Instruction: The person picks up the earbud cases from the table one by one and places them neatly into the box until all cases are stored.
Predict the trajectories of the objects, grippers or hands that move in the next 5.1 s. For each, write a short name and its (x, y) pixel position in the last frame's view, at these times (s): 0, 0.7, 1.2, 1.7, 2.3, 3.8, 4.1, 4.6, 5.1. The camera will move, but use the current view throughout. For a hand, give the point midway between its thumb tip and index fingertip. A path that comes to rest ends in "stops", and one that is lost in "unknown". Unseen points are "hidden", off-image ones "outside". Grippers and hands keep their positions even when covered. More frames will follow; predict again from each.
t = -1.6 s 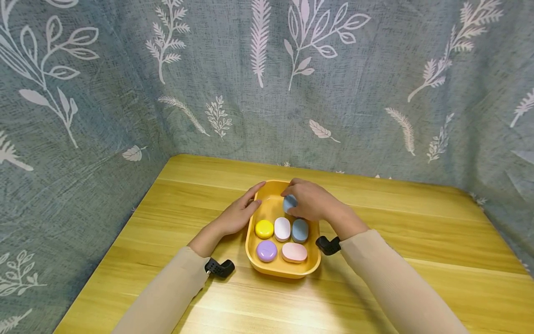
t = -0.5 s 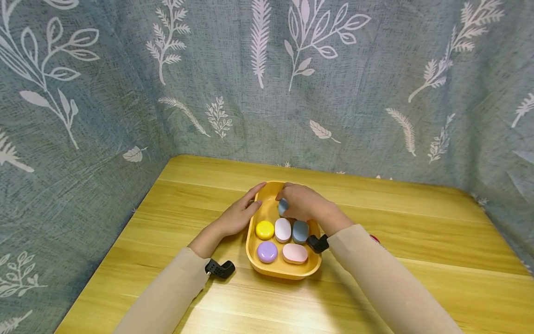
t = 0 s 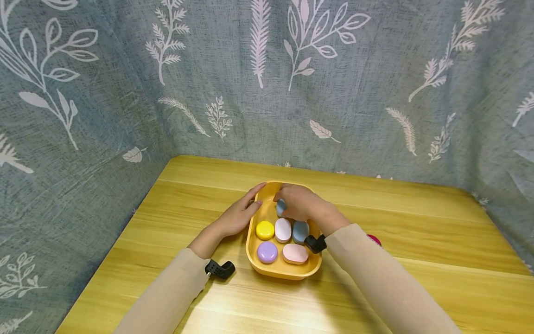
right hand: (283, 207) (283, 209) (284, 209) (286, 205) (293, 199) (324, 202) (330, 206) (337, 214) (343, 222)

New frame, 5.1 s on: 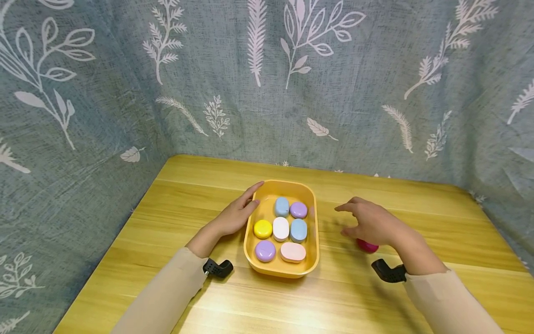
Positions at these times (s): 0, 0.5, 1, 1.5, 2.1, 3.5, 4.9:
dark red round earbud case: (367, 244) (367, 244) (367, 244) (366, 239) (363, 244) (355, 229) (333, 211)
right hand: (340, 220) (349, 230) (357, 233) (361, 238) (361, 244) (352, 230) (330, 213)

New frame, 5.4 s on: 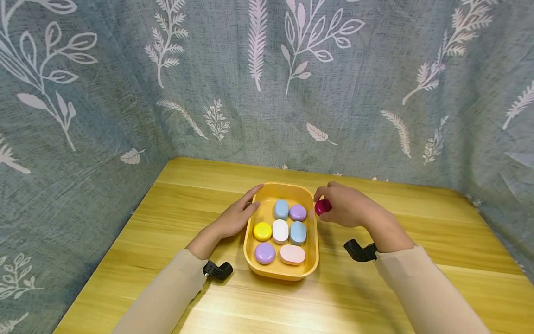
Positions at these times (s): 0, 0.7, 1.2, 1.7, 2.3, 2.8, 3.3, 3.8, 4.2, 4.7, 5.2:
dark red round earbud case: (324, 207) (308, 202) (298, 201) (286, 202) (275, 203) (271, 203) (267, 205) (265, 206) (263, 208) stops
right hand: (322, 209) (307, 204) (297, 203) (286, 201) (276, 203) (273, 203) (270, 205) (267, 210) (268, 212) (268, 213) (268, 205)

